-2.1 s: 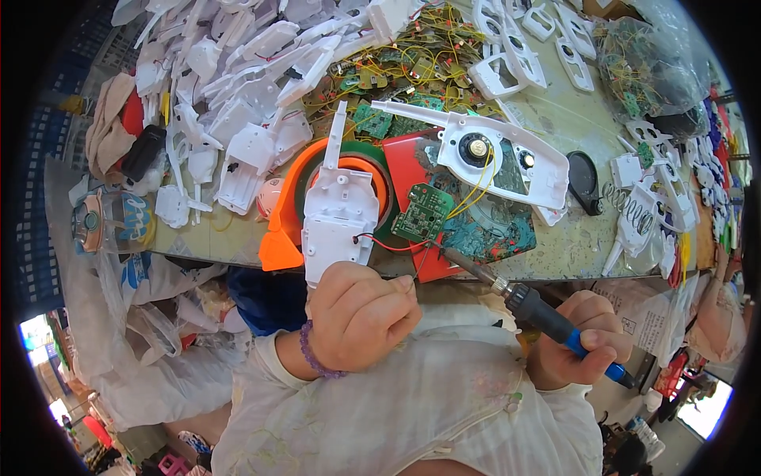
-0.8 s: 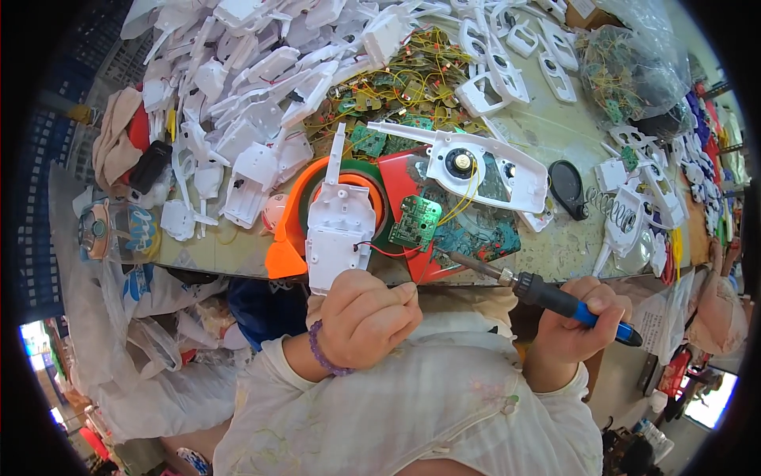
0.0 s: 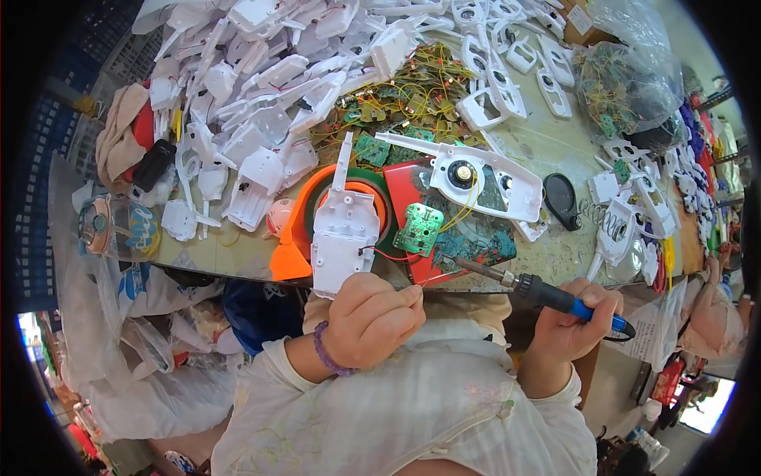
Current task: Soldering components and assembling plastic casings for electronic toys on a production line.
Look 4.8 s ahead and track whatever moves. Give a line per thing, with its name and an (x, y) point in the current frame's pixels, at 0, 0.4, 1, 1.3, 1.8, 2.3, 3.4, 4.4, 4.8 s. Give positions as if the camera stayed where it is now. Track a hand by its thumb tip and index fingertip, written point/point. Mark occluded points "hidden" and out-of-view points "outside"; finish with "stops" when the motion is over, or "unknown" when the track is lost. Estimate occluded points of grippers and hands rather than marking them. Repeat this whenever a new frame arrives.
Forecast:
blue and black soldering iron: (545, 293) (591, 273) (611, 293) stops
thin solder wire: (438, 278) (481, 286) (539, 295) stops
left hand: (413, 295)/(413, 310) (457, 319)/(469, 330) (513, 319)/(518, 322) (513, 319)/(517, 322) stops
right hand: (611, 303)/(592, 306) (647, 275)/(627, 283) (650, 284)/(637, 297) (648, 284)/(635, 297) stops

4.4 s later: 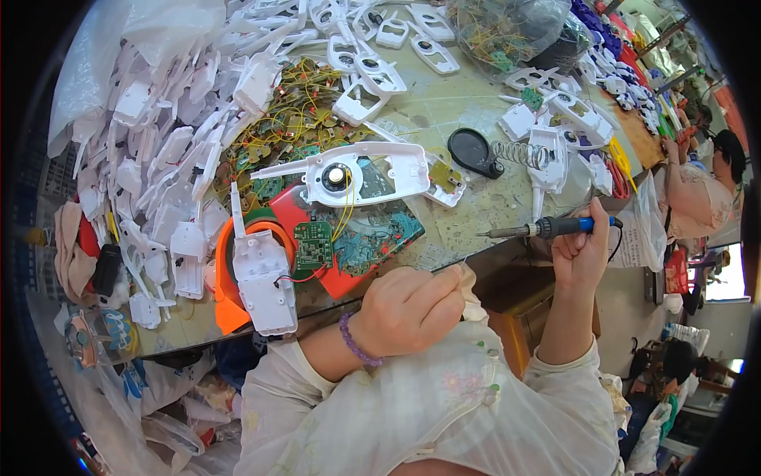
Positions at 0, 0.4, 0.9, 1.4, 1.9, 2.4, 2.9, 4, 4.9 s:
blue and black soldering iron: (557, 226) (557, 226) (556, 225) (555, 224) (558, 223) (565, 215) (558, 218) (457, 271) (450, 277)
left hand: (449, 294)/(450, 294) (450, 294)/(449, 296) (450, 292)/(451, 294) (449, 291)/(451, 292) (454, 287)/(455, 288) (458, 270)/(464, 252) (418, 299)/(432, 275) (315, 280)/(307, 269) unknown

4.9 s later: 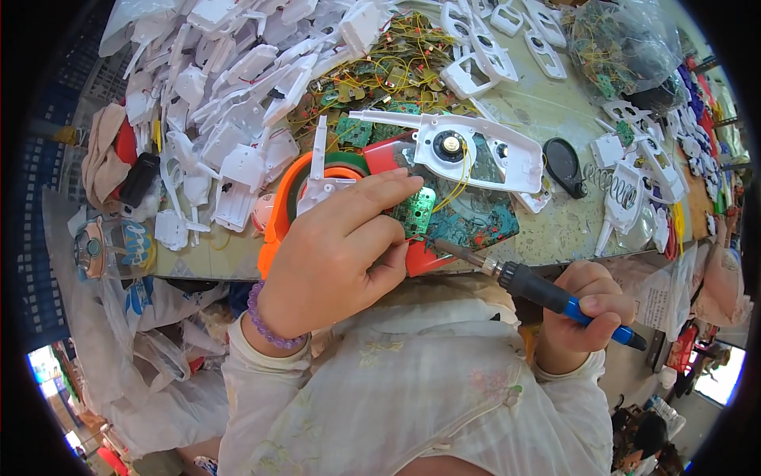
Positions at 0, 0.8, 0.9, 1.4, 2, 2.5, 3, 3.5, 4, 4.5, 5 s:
blue and black soldering iron: (533, 287) (532, 299) (530, 297) (528, 296) (565, 284) (639, 275) (629, 280) (624, 271) (649, 250) (665, 276) (614, 193)
white front casing with speaker: (473, 152) (473, 152) (473, 152) (473, 152) (473, 152) (473, 154) (430, 149) (346, 168) (250, 324) hidden hidden
white back casing with antenna: (321, 195) (321, 195) (321, 195) (321, 195) (321, 195) (321, 195) (349, 269) (320, 277) (227, 354) hidden hidden
green circuit board with wires: (416, 212) (416, 212) (416, 212) (416, 212) (416, 212) (416, 212) (403, 235) (327, 251) hidden hidden hidden
right hand: (613, 330)/(587, 303) (604, 360)/(584, 324) (603, 358)/(584, 322) (603, 350)/(583, 317) (634, 335)/(615, 309) (678, 318)/(657, 310) (666, 317)/(647, 311) (643, 293)/(650, 296) (686, 287)/(665, 284) (698, 305)/(684, 298) (632, 189)/(631, 194)

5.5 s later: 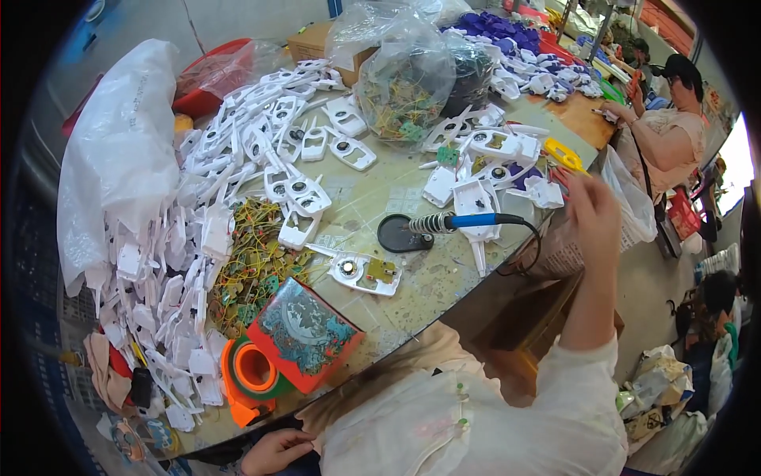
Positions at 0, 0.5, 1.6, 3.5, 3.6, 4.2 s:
white front casing with speaker: (504, 144) (504, 144) (519, 149) (303, 336) (302, 336) (286, 342)
white back casing with antenna: hidden hidden hidden (270, 370) (270, 370) (250, 390)
green and tan circuit board with wires: hidden hidden hidden (285, 378) (287, 378) (276, 396)
left hand: (308, 447)/(311, 439) (313, 457)/(317, 442) (319, 451)/(324, 429) (242, 365)/(246, 346) (242, 366)/(246, 347) (225, 389)/(223, 372)
right hand: (559, 194)/(556, 191) (546, 122)/(543, 115) (518, 128)/(517, 119) (341, 326)/(340, 305) (341, 327)/(341, 306) (335, 348)/(322, 324)

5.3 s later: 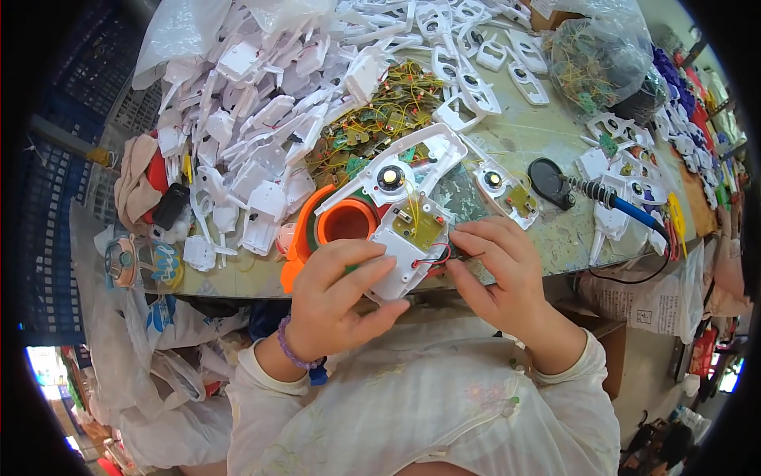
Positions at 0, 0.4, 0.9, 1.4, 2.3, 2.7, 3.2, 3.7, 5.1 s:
white front casing with speaker: (407, 167) (407, 167) (407, 167) (407, 167) (407, 167) (407, 167) (407, 167) (407, 167) (391, 187)
white back casing with antenna: (402, 253) (416, 250) (414, 254) (388, 259) (420, 267) (400, 281) (415, 299) (405, 301) (363, 235)
green and tan circuit board with wires: (419, 225) (429, 224) (424, 216) (419, 243) (424, 253) (427, 257) hidden hidden (399, 204)
left hand: (397, 298)/(390, 262) (431, 259)/(417, 232) (413, 243)/(409, 232) (410, 260)/(407, 237) (425, 260)/(432, 246) (419, 260)/(433, 246) (418, 279)/(433, 261) (415, 270)/(428, 257) (340, 247)/(321, 216)
right hand: (455, 265)/(460, 237) (427, 299)/(464, 248) (420, 303)/(456, 206) (456, 271)/(440, 244) (457, 276)/(453, 262) (463, 280)/(460, 261) (464, 286)/(458, 267) (466, 278)/(460, 260) (417, 215)/(420, 188)

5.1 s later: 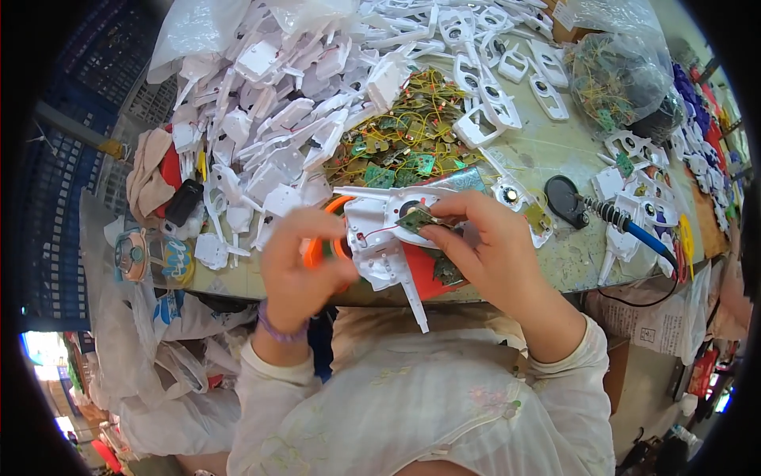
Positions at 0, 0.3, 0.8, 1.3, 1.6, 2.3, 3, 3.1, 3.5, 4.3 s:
white front casing with speaker: (410, 202) (390, 211) (406, 215) (413, 177) (437, 203) (454, 195) (432, 177) (426, 180) stops
white back casing with antenna: (380, 250) (387, 262) (345, 295) (365, 260) (375, 241) (350, 241) (369, 278) (371, 280) (376, 284) (411, 308)
green and tan circuit board with wires: (417, 220) (412, 219) (422, 223) (419, 214) (428, 212) (426, 209) (413, 216) (421, 228) (419, 229) (443, 243)
left hand: (358, 260)/(340, 229) (367, 245)/(361, 231) (362, 249)/(370, 242) (380, 199)/(391, 194) (383, 213)/(396, 207) (375, 193)/(385, 181) (392, 261)/(396, 250) (399, 267)/(404, 257) (401, 272)/(408, 262) (425, 270)/(428, 257)
right hand: (435, 232)/(439, 206) (432, 224)/(431, 203) (433, 208)/(428, 201) (430, 195)/(424, 190) (430, 177)/(429, 173) (392, 276)/(379, 249) (506, 215)/(494, 200) (501, 209)/(490, 194) (439, 271)/(435, 237) (454, 258)/(446, 227)

